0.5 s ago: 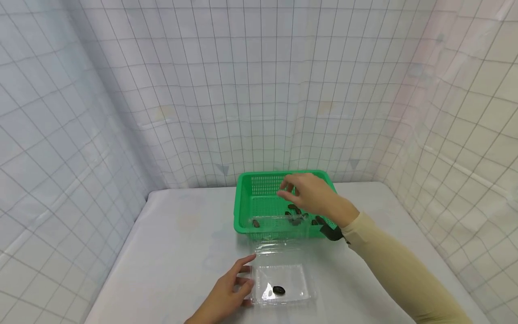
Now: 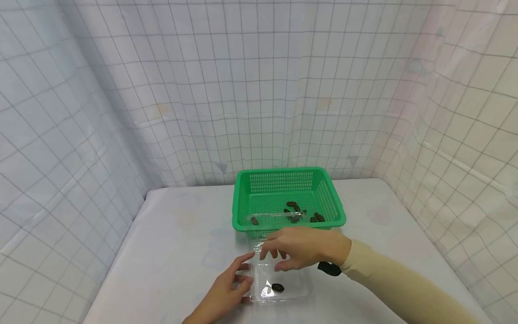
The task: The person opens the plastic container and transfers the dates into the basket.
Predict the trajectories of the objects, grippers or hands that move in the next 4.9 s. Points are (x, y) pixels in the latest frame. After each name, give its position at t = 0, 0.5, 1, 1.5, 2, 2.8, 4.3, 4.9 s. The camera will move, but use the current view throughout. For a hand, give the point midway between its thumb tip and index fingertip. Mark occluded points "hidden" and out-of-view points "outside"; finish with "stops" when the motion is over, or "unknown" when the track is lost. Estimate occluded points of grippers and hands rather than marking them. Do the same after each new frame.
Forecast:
dark brown date: (278, 287) (278, 287) (278, 287) (277, 287) (277, 286) (278, 272) (283, 237) (287, 219)
right hand: (261, 264) (271, 292) (270, 293) (270, 290) (270, 288) (269, 274) (274, 242) (279, 224)

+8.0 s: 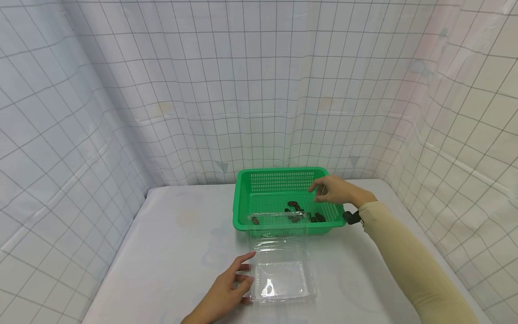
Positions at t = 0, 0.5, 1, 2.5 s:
clear plastic clamshell container: (279, 258) (279, 258) (279, 258) (279, 271)
right hand: (303, 198) (303, 198) (303, 199) (309, 223)

